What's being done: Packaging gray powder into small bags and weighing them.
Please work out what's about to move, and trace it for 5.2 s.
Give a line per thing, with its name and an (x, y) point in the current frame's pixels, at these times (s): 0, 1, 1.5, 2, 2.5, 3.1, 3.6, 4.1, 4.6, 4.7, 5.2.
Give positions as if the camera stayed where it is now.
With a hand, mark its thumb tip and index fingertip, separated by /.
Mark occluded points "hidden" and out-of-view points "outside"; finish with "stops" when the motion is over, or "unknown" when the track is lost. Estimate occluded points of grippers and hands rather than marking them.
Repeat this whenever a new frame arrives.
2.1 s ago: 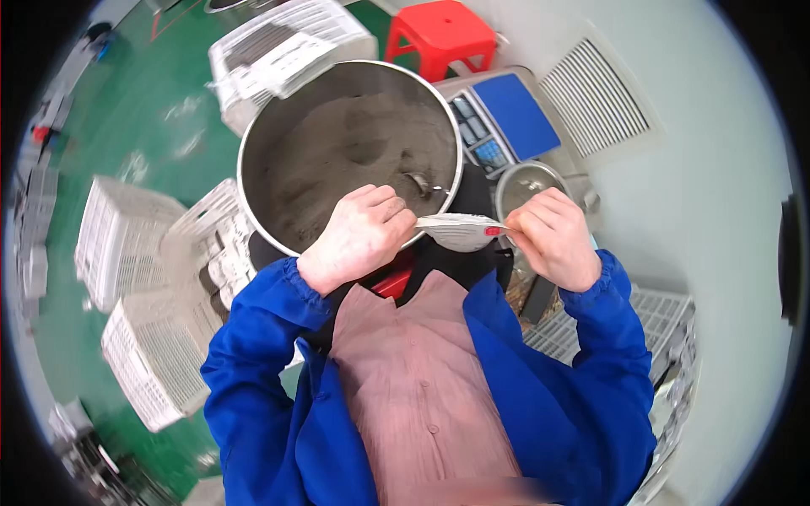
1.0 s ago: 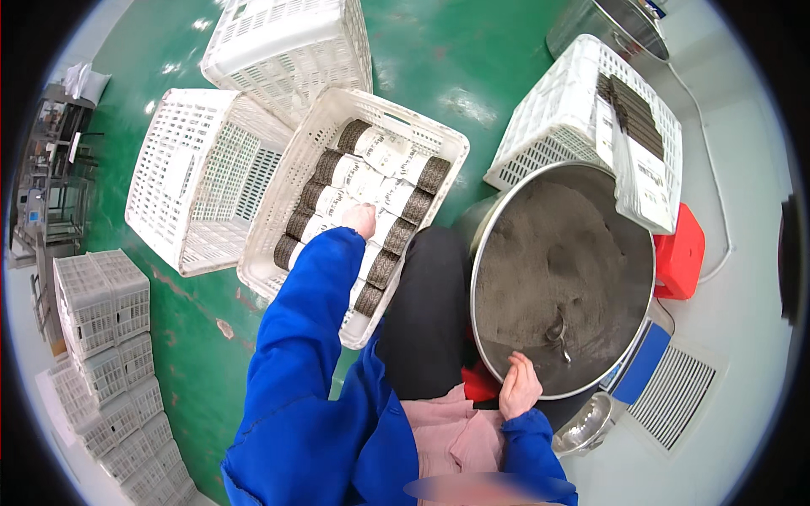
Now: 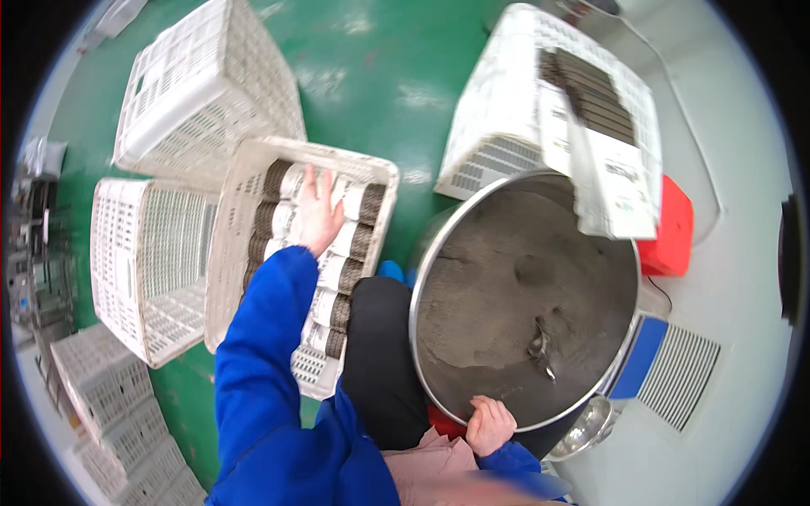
white and brown pouch: hidden (614, 156) (615, 353) (523, 427) (530, 414) (508, 405) (509, 393) (521, 391) (551, 382) (555, 386) (566, 373)
left hand: (339, 202)/(327, 170) (611, 197)/(601, 170) (558, 389)/(578, 390) (501, 450)/(518, 427) (489, 420)/(499, 410) (487, 411)/(469, 408) (486, 410)/(475, 414) (490, 389)/(485, 383) (494, 379)/(482, 376) (509, 382)/(509, 388) (540, 399)/(529, 390)
right hand: (480, 409)/(477, 401) (466, 392)/(469, 398) (513, 398)/(493, 389) (514, 419)/(496, 420) (503, 431)/(492, 424) (489, 420)/(477, 417) (507, 406)/(503, 402) (523, 409)/(556, 393) (547, 426)/(565, 412) (554, 422)/(575, 405) (534, 416)/(543, 400)

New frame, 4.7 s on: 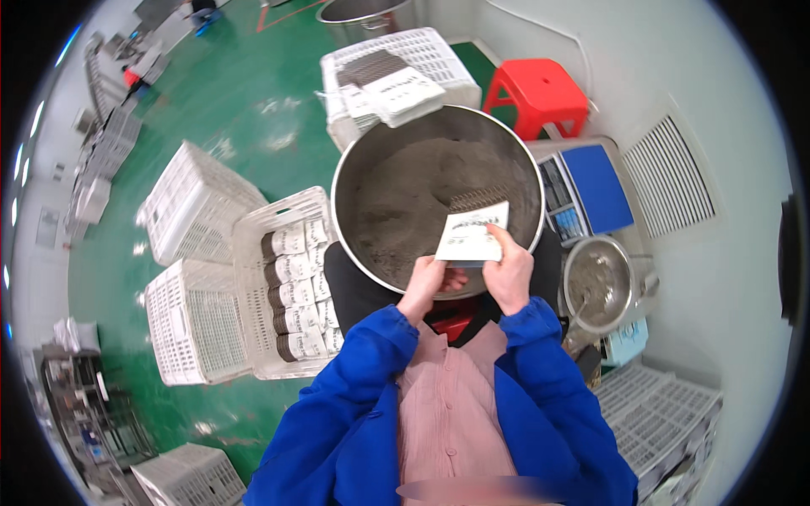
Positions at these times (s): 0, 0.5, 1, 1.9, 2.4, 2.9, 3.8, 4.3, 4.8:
white and brown pouch: (473, 228) (465, 209) (480, 216) (493, 279) (483, 306) (481, 305) (445, 275) (431, 234) (434, 232)
large metal scoop: (498, 237) (498, 237) (498, 237) (498, 237) (498, 237) (498, 237) (498, 237) (500, 233) (486, 146)
left hand: (444, 253)/(457, 264) (468, 243)/(462, 247) (485, 265)/(477, 267) (502, 315)/(499, 300) (439, 261)/(443, 263) (434, 263)/(438, 266) (429, 284)/(427, 279) (422, 256)/(427, 249) (429, 248)/(429, 245)
right hand: (494, 251)/(493, 224) (478, 262)/(470, 242) unknown

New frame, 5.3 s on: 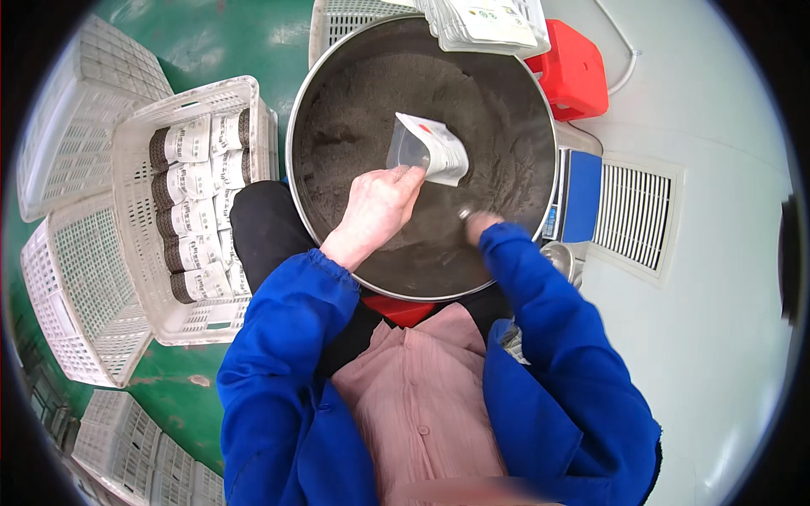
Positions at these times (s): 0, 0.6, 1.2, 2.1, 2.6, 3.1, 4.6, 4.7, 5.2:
white and brown pouch: (429, 149) (443, 122) (435, 117) (432, 121) (418, 175) (428, 199) (416, 172) (415, 169) (426, 178)
large metal scoop: (464, 218) (513, 106) (516, 139) (403, 232) (484, 204) (461, 205) (493, 187) (483, 183) (449, 228)
left hand: (420, 187)/(420, 181) (423, 171)/(424, 162) (425, 161)/(424, 153) (428, 167)/(435, 156) (406, 203)/(407, 200) (410, 221)/(408, 221) (401, 198)/(400, 198) (401, 197)/(400, 197) (410, 205)/(409, 204)
right hand: (475, 226)/(477, 224) (523, 126)/(528, 125) (519, 159)/(524, 159) (426, 229)/(427, 225) (533, 220)/(532, 212) (491, 210)/(487, 207) (533, 199)/(535, 199) (514, 195)/(513, 191) (486, 154)/(487, 127)

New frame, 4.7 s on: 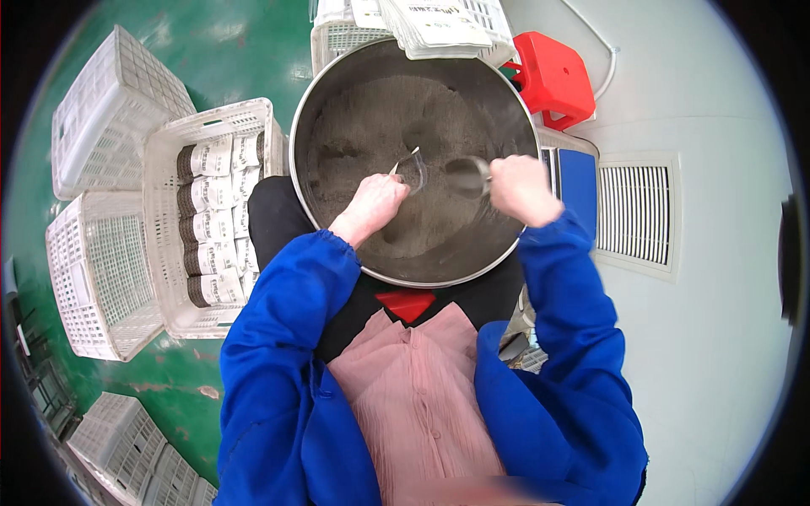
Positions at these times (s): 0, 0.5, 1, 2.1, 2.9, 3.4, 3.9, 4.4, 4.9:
white and brown pouch: (409, 173) (422, 180) (425, 205) (620, 220) stops
large metal scoop: (467, 177) (448, 234) stops
small metal spoon: hidden hidden hidden (535, 305) (533, 296) (556, 299) (659, 243) (629, 205) (631, 213)
left hand: (396, 198)/(396, 198) (405, 205)/(404, 204) (399, 219)/(400, 217) (394, 231)/(385, 218) (395, 231)/(385, 234) (395, 228)/(398, 221) (394, 226)/(396, 209) (398, 230)/(397, 216) (397, 227)/(391, 202)
right hand: (499, 186)/(499, 184) (476, 160)/(476, 137) (454, 203)/(442, 190) (619, 215)/(619, 212) (508, 308)/(518, 292) (556, 301)/(557, 295) (680, 263)/(671, 252) (636, 209)/(626, 205) (648, 233)/(645, 224)

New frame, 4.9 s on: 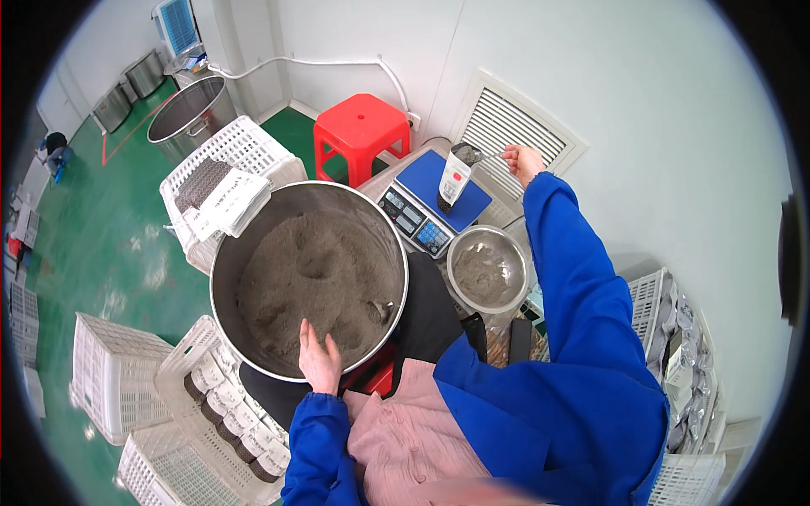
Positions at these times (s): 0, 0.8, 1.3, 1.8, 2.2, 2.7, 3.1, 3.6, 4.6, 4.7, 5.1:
white and brown pouch: (456, 176) (456, 176) (456, 176) (456, 176) (456, 179) (460, 288) (471, 296) (469, 303) (460, 322) (462, 321) (453, 319)
small metal spoon: (478, 156) (505, 256) (489, 264) (480, 293) (480, 293) hidden hidden hidden hidden hidden hidden
left hand: (327, 337)/(311, 326) (331, 339)/(311, 322) (324, 343)/(321, 330) (331, 335)/(330, 336) (335, 343)/(329, 333) (423, 286)/(423, 257) (443, 286)/(442, 282) (436, 305)/(434, 301) (440, 329)/(445, 324) (437, 333)/(444, 329) (434, 322)/(437, 312)
right hand: (513, 148)/(505, 146) (526, 237)/(519, 238) (500, 271)/(497, 266) (476, 212)/(486, 201) (462, 174)/(466, 178) (486, 293)/(493, 286) (505, 268)/(481, 244) (497, 302)/(489, 295) (470, 323)/(461, 315) (477, 322)/(469, 315) (481, 313)/(476, 306)

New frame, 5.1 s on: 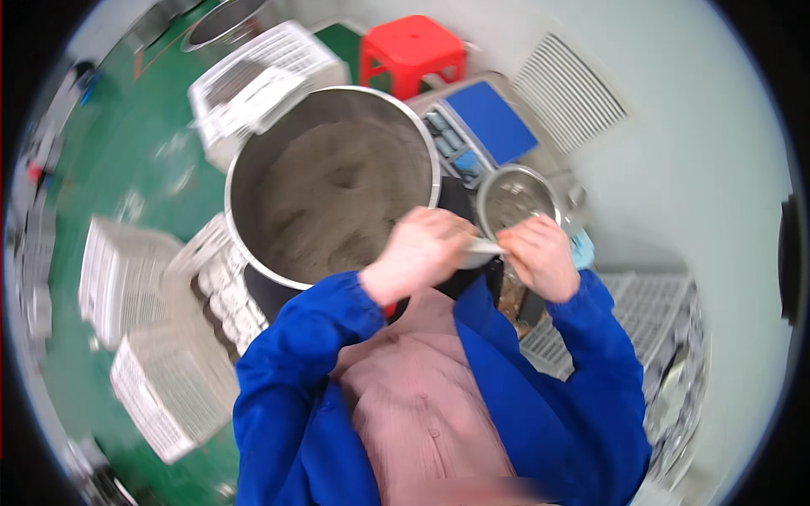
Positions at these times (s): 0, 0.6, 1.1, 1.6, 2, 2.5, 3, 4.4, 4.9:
white and brown pouch: (480, 252) (349, 249) (215, 331) (296, 346) (308, 342) (302, 350) (274, 352) stops
white and brown pouch: (253, 95) (253, 95) (253, 95) (253, 95) (253, 95) (253, 95) (253, 95) (369, 234) (373, 242)
left hand: (459, 250)/(465, 240) (271, 284)/(264, 287) (210, 346)/(205, 339) (314, 351)/(309, 357) (297, 348)/(282, 355) (314, 359)/(294, 357) (213, 238)/(211, 233) (352, 265)/(352, 243) (357, 268)/(357, 250)
right hand: (509, 254)/(507, 244) (395, 225)/(378, 222) (249, 272)/(245, 270) (343, 254)/(341, 253) (393, 244)/(393, 244) (390, 245)/(392, 247) (380, 247)/(387, 248) (363, 235)/(359, 248) (351, 251)/(362, 261)

